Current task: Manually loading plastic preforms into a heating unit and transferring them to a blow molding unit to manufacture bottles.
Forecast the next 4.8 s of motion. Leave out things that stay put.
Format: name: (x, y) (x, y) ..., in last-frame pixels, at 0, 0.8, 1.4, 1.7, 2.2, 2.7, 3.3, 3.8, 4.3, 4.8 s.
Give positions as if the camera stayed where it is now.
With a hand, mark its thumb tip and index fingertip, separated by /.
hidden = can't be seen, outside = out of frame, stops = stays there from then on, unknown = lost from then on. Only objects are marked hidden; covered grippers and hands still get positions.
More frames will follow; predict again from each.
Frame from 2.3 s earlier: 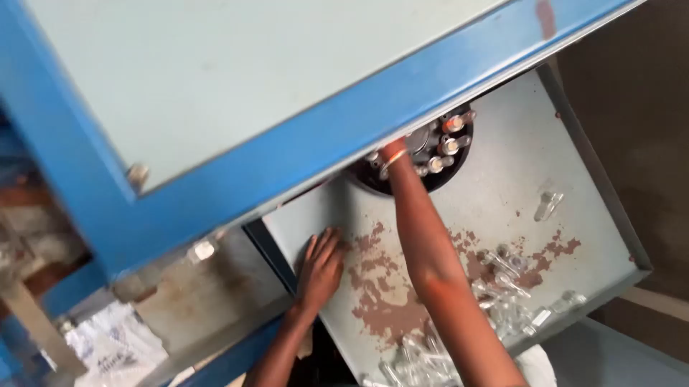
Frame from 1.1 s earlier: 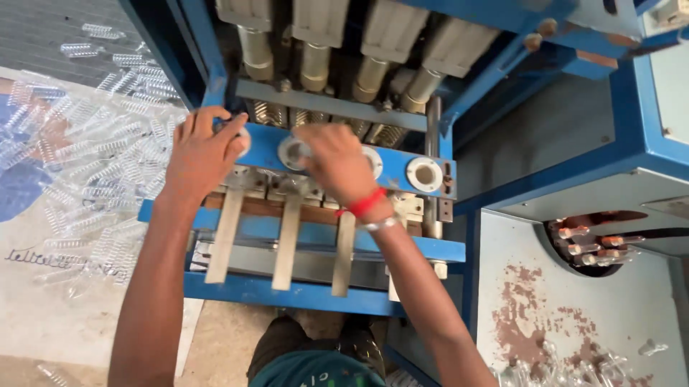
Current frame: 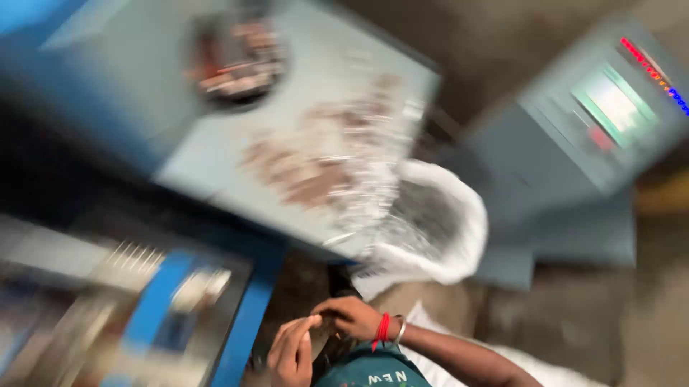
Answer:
clear plastic preform: hidden hidden hidden hidden hidden hidden (301, 120) (266, 92) (247, 87) (251, 88)
left hand: (303, 329)/(308, 316) (407, 159)/(414, 145) (385, 167)/(391, 156) (402, 160)/(408, 151) (411, 156)/(415, 140) (339, 181)/(340, 166) (309, 170)/(307, 167) (228, 92)/(217, 80) (238, 105)/(225, 95) (243, 125)/(236, 115)
right hand: (336, 319)/(318, 313) (616, 125)/(626, 117) (618, 121)/(626, 108) (620, 117)/(631, 110) (419, 198)/(415, 187) (373, 170)/(371, 147) (304, 127)/(298, 119) (272, 95)/(273, 87) (258, 84)/(256, 88) (205, 71)/(194, 61)

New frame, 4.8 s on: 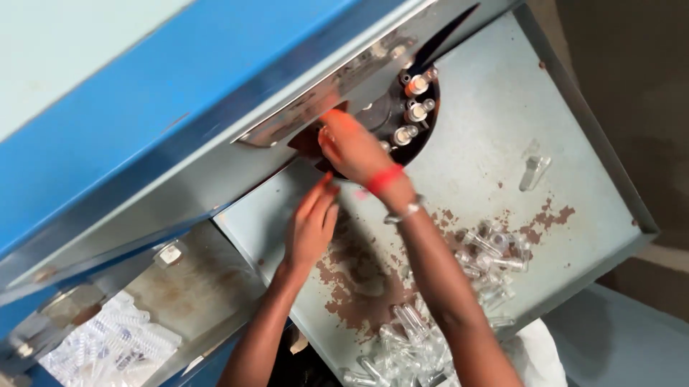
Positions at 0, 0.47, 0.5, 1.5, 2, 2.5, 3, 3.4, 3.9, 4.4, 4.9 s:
clear plastic preform: hidden (335, 215) (328, 250) hidden hidden hidden outside outside outside hidden hidden
clear plastic preform: hidden (350, 221) (341, 255) outside outside outside outside outside outside hidden hidden
clear plastic preform: hidden hidden hidden hidden hidden (320, 221) outside outside outside hidden hidden
clear plastic preform: hidden hidden hidden hidden hidden (343, 227) outside outside outside hidden hidden
left hand: (336, 204)/(336, 187) (261, 333)/(265, 324) (255, 341)/(257, 334) outside (330, 230)/(325, 202) (296, 275)/(291, 258) outside outside outside outside outside
right hand: (323, 137)/(318, 115) (320, 230)/(315, 211) (322, 264)/(314, 245) (262, 324)/(249, 309) (320, 130)/(319, 126) (321, 225)/(323, 208) outside outside outside outside outside

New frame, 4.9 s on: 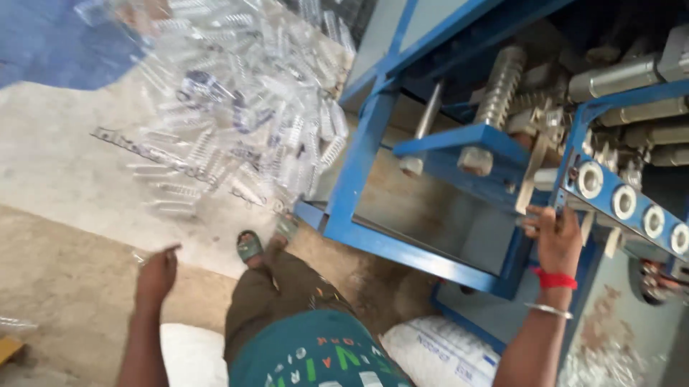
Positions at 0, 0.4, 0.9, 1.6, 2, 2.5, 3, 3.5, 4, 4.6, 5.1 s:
clear plastic preform: hidden hidden hidden hidden hidden hidden hidden (683, 274) outside hidden hidden
clear plastic preform: hidden hidden hidden hidden hidden hidden hidden (682, 281) outside hidden hidden
left hand: (173, 253)/(178, 245) (163, 211)/(173, 202) (70, 27)/(87, 24) (165, 121)/(177, 122) (286, 212)/(284, 212) (429, 274)/(431, 275) (540, 278)/(544, 278) (612, 298)/(615, 296) outside (640, 347)/(652, 350) (655, 330)/(665, 333)
right hand: (550, 208)/(548, 206) (561, 202)/(553, 211) (556, 214)/(549, 222) (545, 210)/(548, 213) (366, 332)/(367, 322) (521, 352)/(527, 339) outside (669, 265)/(666, 263) outside (647, 345)/(661, 339) (681, 339)/outside

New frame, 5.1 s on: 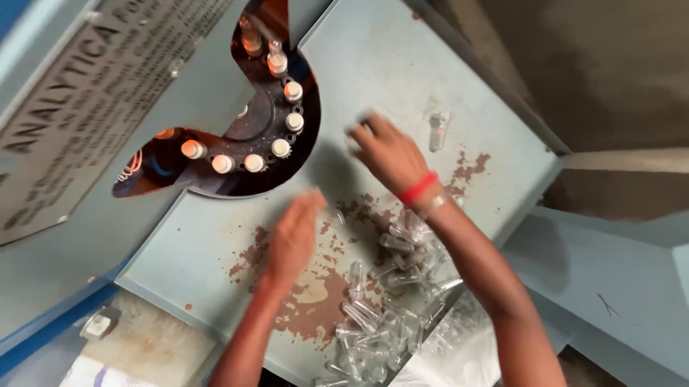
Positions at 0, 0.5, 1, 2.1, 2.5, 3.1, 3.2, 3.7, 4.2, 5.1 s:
clear plastic preform: (438, 130) (438, 130) (438, 130) (438, 130) (438, 130) (438, 130) (438, 130) (438, 130) (416, 129) (239, 142)
clear plastic preform: (358, 134) (294, 76) (294, 76) hidden hidden hidden hidden hidden hidden hidden
clear plastic preform: hidden hidden hidden hidden hidden (328, 258) (323, 238) (296, 111) (290, 88) (290, 88)
clear plastic preform: hidden hidden hidden hidden hidden hidden hidden hidden (294, 126) (229, 110)
left hand: (311, 218)/(322, 202) (294, 156)/(281, 123) (198, 366)/(200, 355) outside outside outside (340, 374)/(347, 359) (314, 284)/(318, 280) (303, 146)/(293, 113) (222, 168)/(201, 154)
right hand: (353, 153)/(351, 133) (233, 164)/(211, 136) (197, 136)/(203, 139) outside outside (333, 256)/(348, 239) (331, 246)/(346, 229) (302, 124)/(291, 92) (402, 133)/(411, 115) (412, 191)/(416, 178)

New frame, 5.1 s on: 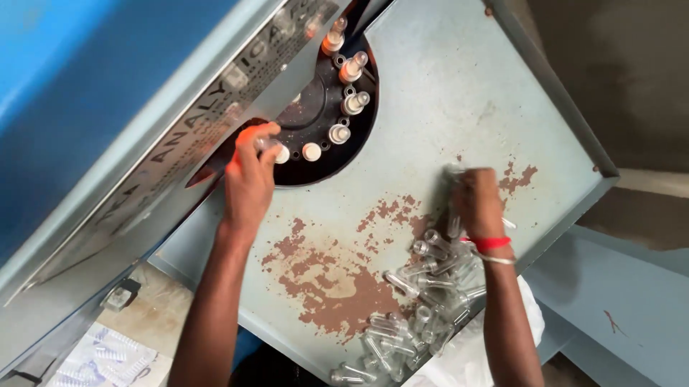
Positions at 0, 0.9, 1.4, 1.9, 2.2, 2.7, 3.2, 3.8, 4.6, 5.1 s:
clear plastic preform: (265, 145) (289, 172) (289, 172) (289, 172) (289, 172) (289, 172) (289, 172) (289, 172) (289, 172) hidden
clear plastic preform: (455, 174) (307, 154) (320, 152) (320, 152) (320, 152) (320, 152) (320, 152) (320, 152) (320, 152) hidden
clear plastic preform: hidden hidden hidden (256, 163) (273, 177) (273, 177) (273, 177) (273, 177) hidden hidden
clear plastic preform: hidden hidden hidden (339, 181) (359, 224) outside outside hidden hidden hidden
clear plastic preform: hidden hidden hidden (359, 175) (381, 223) outside outside stops
left hand: (282, 147)/(265, 130) (351, 306)/(358, 299) (261, 189)/(264, 187) (269, 181)/(269, 170) (269, 184)/(262, 156) outside outside (276, 277)/(270, 260) (262, 269)/(262, 254) (216, 375)/(219, 363)
right hand: (458, 189)/(466, 176) (310, 156)/(310, 144) (221, 147)/(220, 134) (336, 190)/(346, 160) (360, 233)/(369, 204) outside outside (271, 211)/(259, 186) (247, 115)/(245, 92) (267, 102)/(268, 83)

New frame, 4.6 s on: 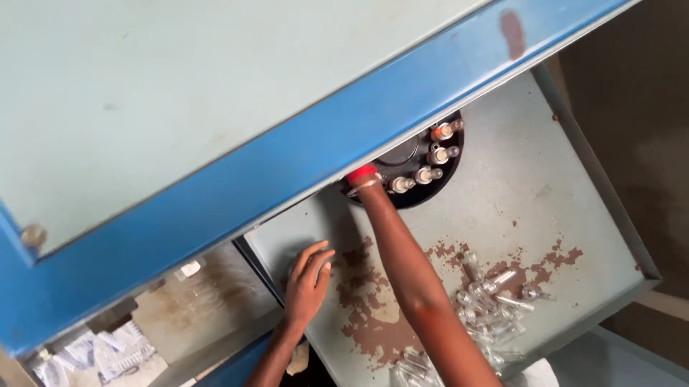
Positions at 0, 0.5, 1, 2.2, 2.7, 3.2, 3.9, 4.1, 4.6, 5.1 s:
clear plastic preform: hidden hidden hidden hidden (473, 316) (454, 198) (453, 170) stops
clear plastic preform: hidden hidden hidden hidden hidden hidden (467, 263) (435, 201) (424, 173) (424, 173)
left hand: (328, 264)/(331, 252) (269, 345)/(274, 334) outside outside (403, 385)/(418, 381) (432, 328)/(441, 323) (379, 180)/(373, 167) (368, 198)/(363, 177) (424, 308)/(437, 296) (339, 228)/(346, 210)
right hand: (331, 145)/(334, 128) (364, 136)/(369, 123) outside outside (463, 302)/(472, 292) (413, 192)/(415, 178) (469, 249)/(483, 237) (431, 206)/(436, 192) (380, 190)/(380, 172) (313, 175)/(316, 160)

